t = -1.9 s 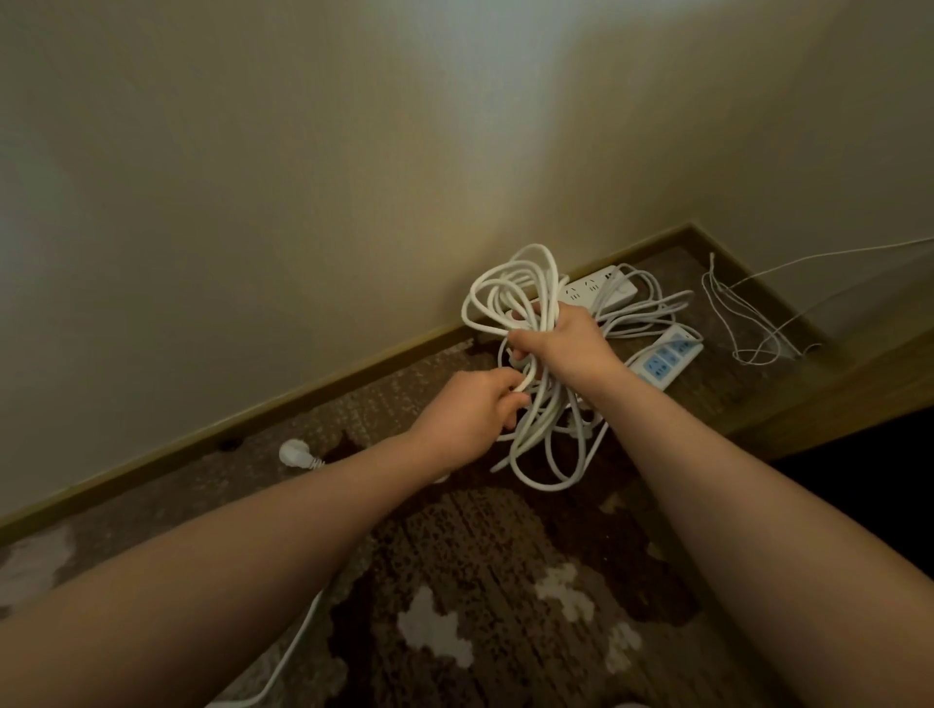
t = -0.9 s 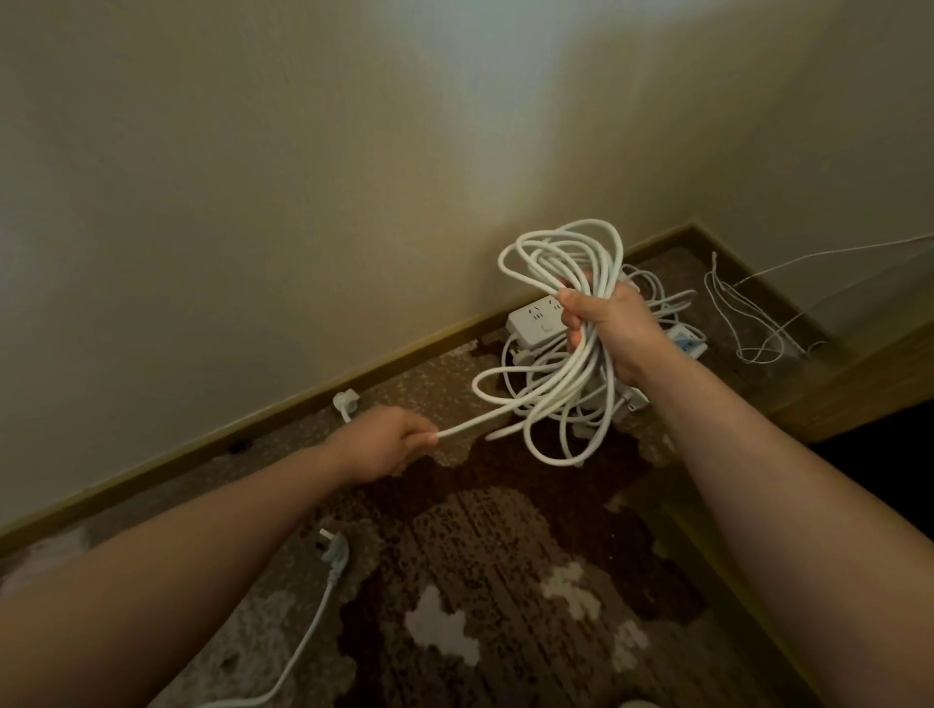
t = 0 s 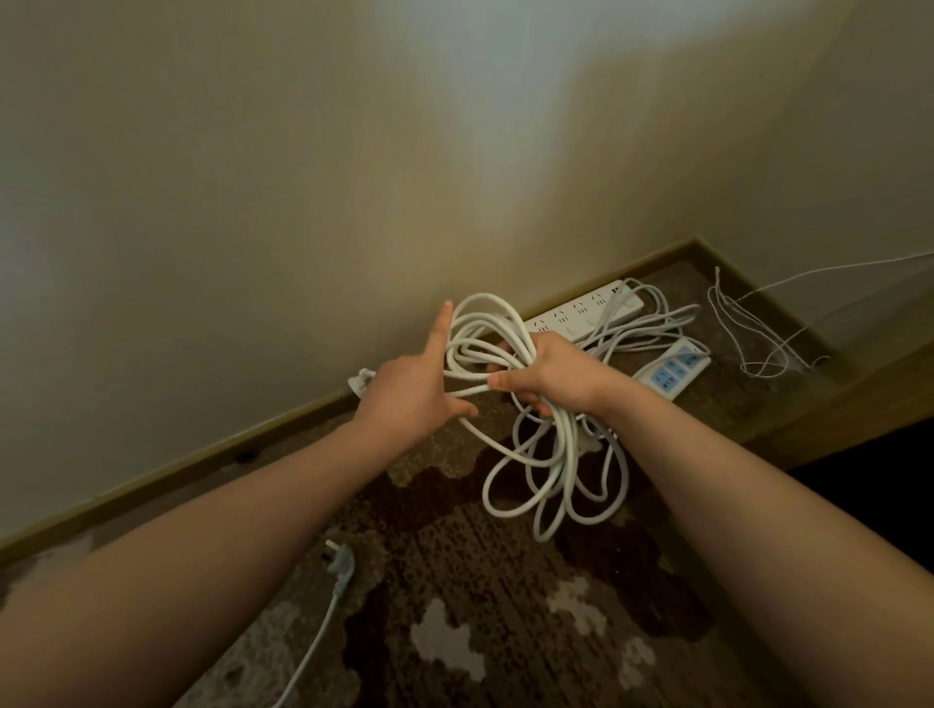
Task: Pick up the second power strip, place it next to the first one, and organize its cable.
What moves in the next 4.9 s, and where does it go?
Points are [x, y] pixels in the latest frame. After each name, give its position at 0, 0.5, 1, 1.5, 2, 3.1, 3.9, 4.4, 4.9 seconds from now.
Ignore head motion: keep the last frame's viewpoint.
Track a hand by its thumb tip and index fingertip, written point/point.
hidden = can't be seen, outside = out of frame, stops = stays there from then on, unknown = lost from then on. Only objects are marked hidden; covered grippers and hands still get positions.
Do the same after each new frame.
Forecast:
long white power strip cable: [543, 406] [537, 414] [573, 377] [552, 406] [581, 382] [541, 408] [549, 419] [552, 434] [538, 381]
left hand: [475, 407]/[448, 297] [453, 381]/[451, 346] [439, 431]/[441, 421] [495, 437]/[504, 438] [423, 437]/[414, 456] [511, 373]/[495, 372] [493, 408]/[540, 297] [502, 390]/[511, 364] [491, 347]/[491, 337]
right hand: [488, 381]/[496, 380] [489, 408]/[511, 416] [533, 350]/[559, 368] [508, 393]/[532, 395] [543, 369]/[556, 360] [497, 380]/[490, 390] [500, 406]/[507, 400] [515, 420]/[512, 405] [531, 416]/[525, 369]

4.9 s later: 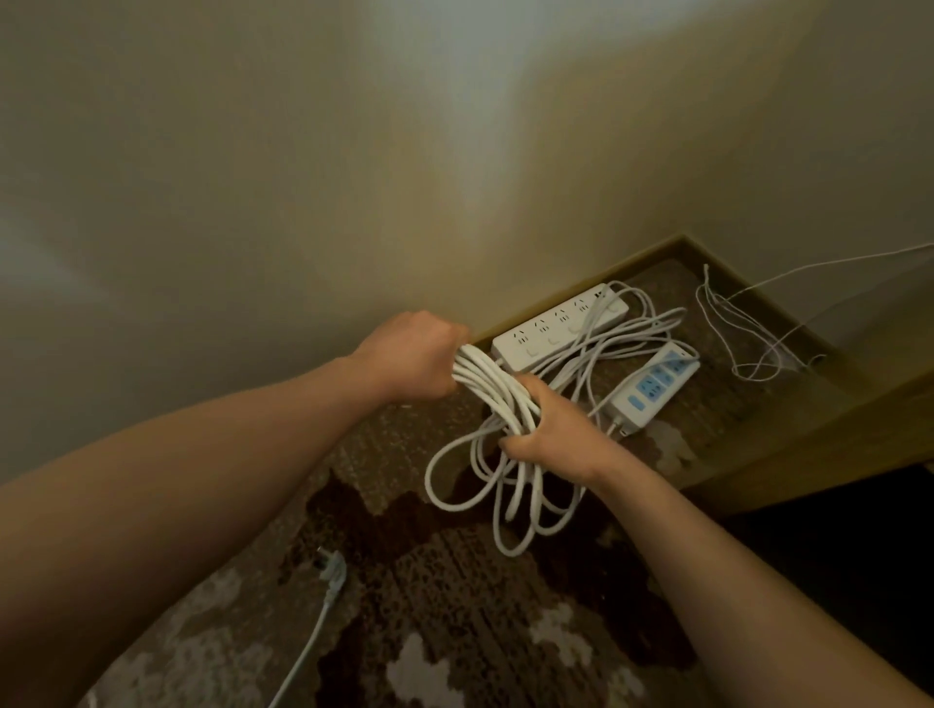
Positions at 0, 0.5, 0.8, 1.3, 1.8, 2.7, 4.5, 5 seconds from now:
white power strip with blue sockets: [654, 384] [654, 384] [654, 384] [654, 384] [654, 384] [653, 380] [682, 415] [682, 414]
long white power strip cable: [505, 406] [539, 397] [558, 390] [561, 405] [571, 384] [528, 363] [602, 368] [618, 349]
left hand: [455, 371]/[454, 361] [502, 350]/[495, 332] [516, 339]/[511, 318] [511, 371]/[510, 357] [520, 356]/[513, 320] [551, 342]/[545, 331] [596, 420]/[590, 351] [613, 377]/[623, 335]
right hand: [499, 444]/[491, 394] [522, 417]/[520, 389] [529, 403]/[535, 387] [537, 428]/[541, 404] [567, 411]/[572, 402] [590, 423]/[600, 414] [623, 436]/[629, 434] [632, 427]/[629, 423]

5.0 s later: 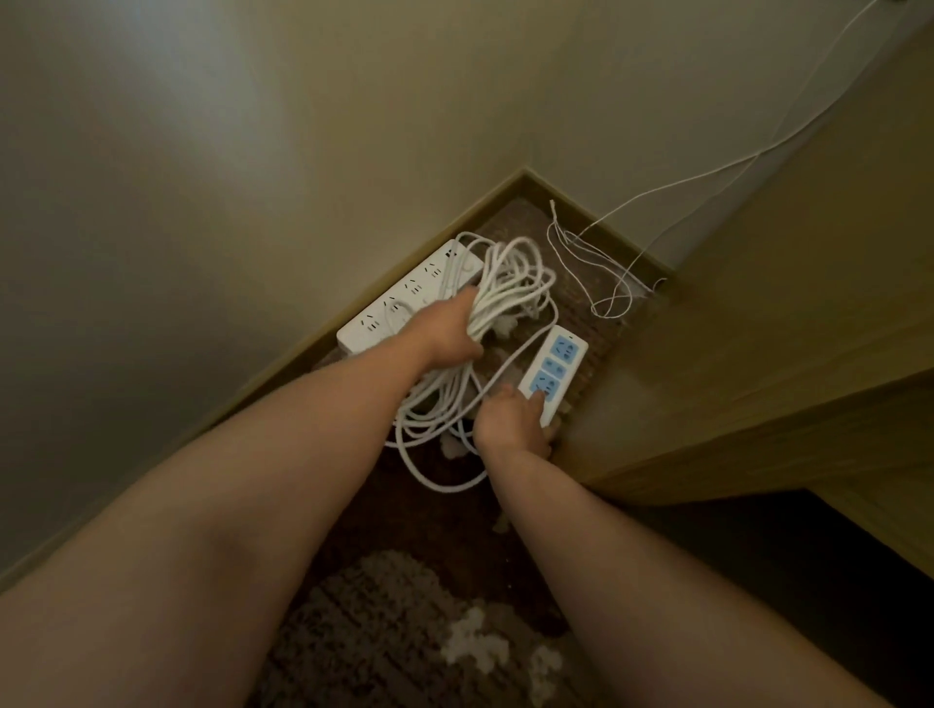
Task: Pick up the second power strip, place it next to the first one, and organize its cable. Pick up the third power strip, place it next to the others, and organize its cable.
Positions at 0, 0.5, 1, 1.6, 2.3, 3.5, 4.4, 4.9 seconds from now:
long white power strip cable: [474, 328] [464, 354] [441, 349] [401, 381] hidden [398, 436] stops
left hand: [479, 353]/[480, 301] [467, 407]/[459, 312] [421, 400]/[431, 347] [253, 503]/[287, 454] outside outside outside outside
right hand: [507, 403]/[504, 394] [492, 341]/[498, 310] [462, 346]/[488, 317] [412, 365]/[424, 334] outside outside outside outside

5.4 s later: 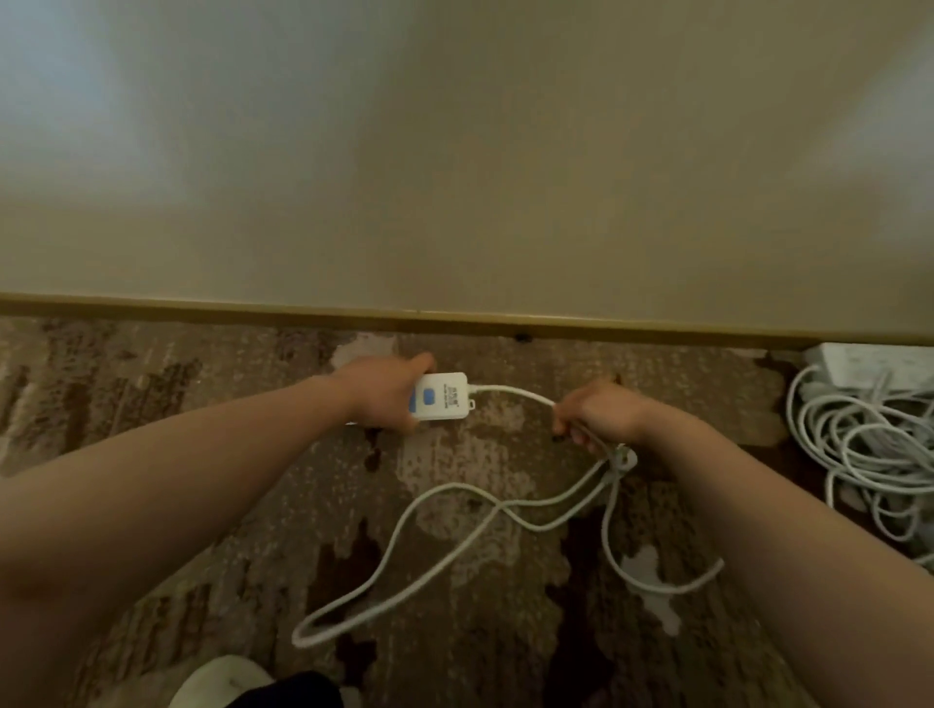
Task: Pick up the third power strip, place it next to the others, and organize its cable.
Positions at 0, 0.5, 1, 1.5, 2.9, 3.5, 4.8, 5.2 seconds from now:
white power strip with blue sockets: [420, 397] [656, 348] outside outside outside outside outside outside
white power strip cable with plug: [555, 499] [609, 479] [678, 453] [672, 502] [619, 458] [638, 439] [699, 431] [700, 421]
left hand: [417, 427]/[428, 380] [549, 374]/[594, 334] [787, 342]/[767, 356] [850, 404]/[806, 417] [747, 332]/[752, 346] [741, 334]/[750, 352] [751, 329]/[741, 340] [745, 328]/[738, 338]
right hand: [551, 408]/[556, 431] [598, 351]/[592, 371] [815, 399]/[777, 407] [827, 448]/[839, 357] [926, 372]/[916, 324] [867, 350]/[893, 331] [858, 329]/[843, 310] [793, 331]/[776, 337]

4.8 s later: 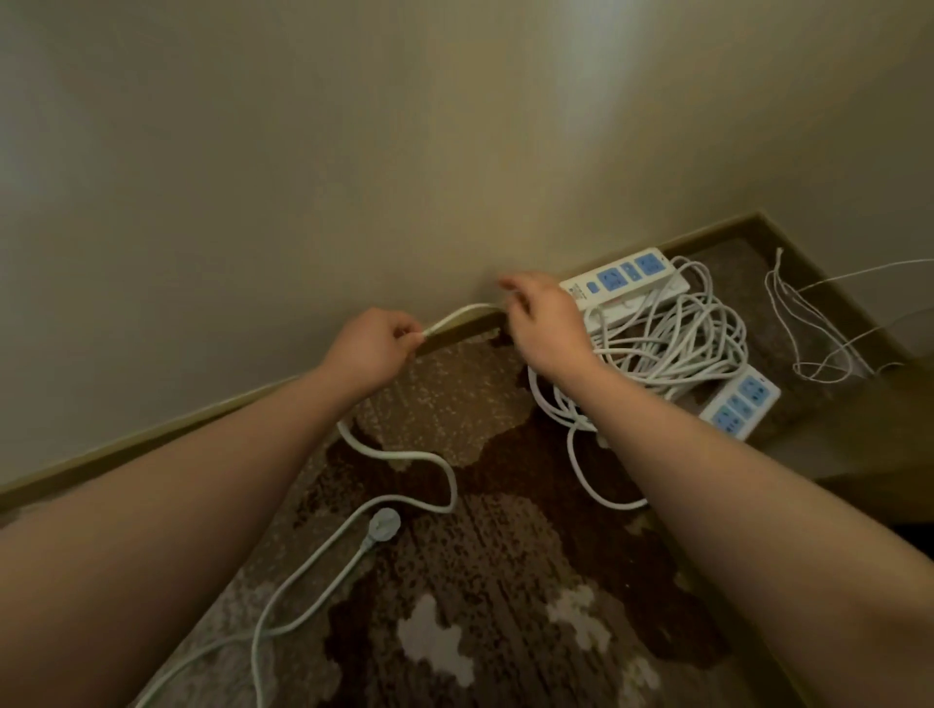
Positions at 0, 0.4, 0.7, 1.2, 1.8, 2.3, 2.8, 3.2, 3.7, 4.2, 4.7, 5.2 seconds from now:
white power strip cable with plug: [416, 457] [406, 448] [329, 454] [387, 438] [346, 371] [444, 360] [444, 372] [447, 395] [482, 440] [460, 405] [458, 396] [478, 320]
left hand: [420, 334]/[422, 346] [398, 341]/[399, 352] [280, 345]/[299, 357] [340, 308]/[367, 314] [314, 382]/[334, 413] [433, 367]/[449, 391] [409, 401]/[430, 428] [414, 454]/[417, 494] [407, 477]/[426, 499] [323, 436]/[324, 453] [455, 366]/[436, 359] [445, 324]/[440, 332]
right hand: [514, 295]/[504, 278] [450, 323]/[447, 331] [452, 313]/[455, 330] [432, 278]/[435, 315] [468, 280]/[444, 320] [461, 325]/[435, 339] [488, 303]/[472, 326] [497, 299]/[481, 323] [512, 304]/[502, 331] [574, 267]/[565, 294] [482, 301]/[483, 333] [507, 299]/[505, 332]

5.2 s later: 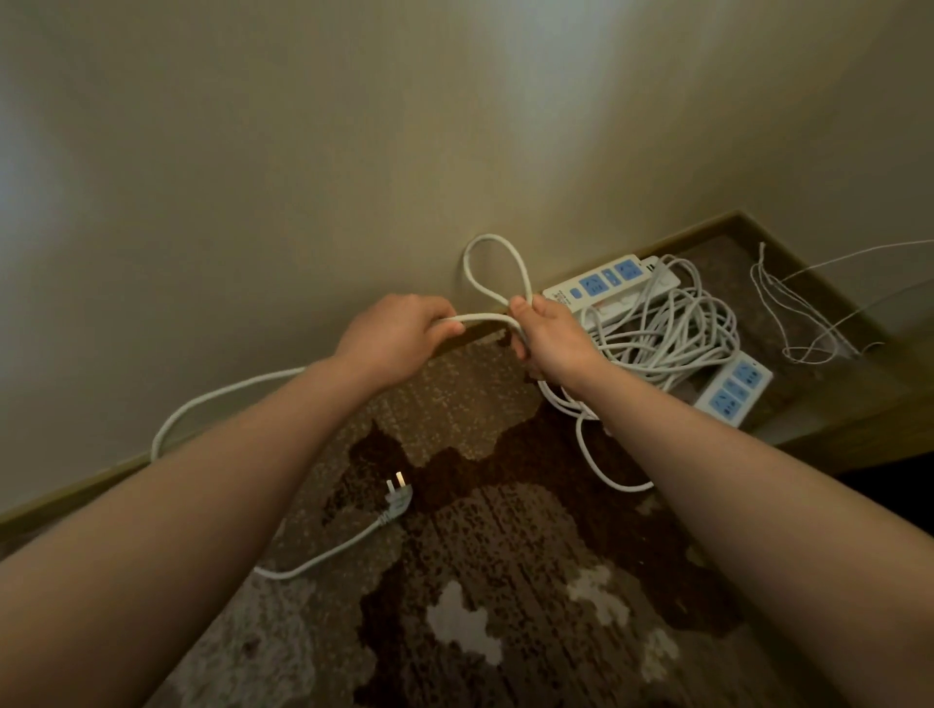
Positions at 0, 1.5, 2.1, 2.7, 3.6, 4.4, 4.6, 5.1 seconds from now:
white power strip cable with plug: [489, 317] [539, 298] [553, 300] [603, 296] [575, 287] [520, 312] [527, 311] [566, 299]
left hand: [460, 321]/[455, 329] [516, 330]/[519, 340] [538, 358]/[527, 379] [444, 363]/[430, 380] [403, 380]/[405, 401] [519, 333]/[515, 344] [525, 314]/[528, 329] [490, 317]/[476, 331]
right hand: [513, 297]/[514, 328] [565, 275]/[537, 294] [560, 272]/[532, 293] [622, 245]/[591, 268] [581, 266]/[569, 292] [521, 291]/[518, 324] [521, 296]/[514, 324] [572, 272]/[552, 301]

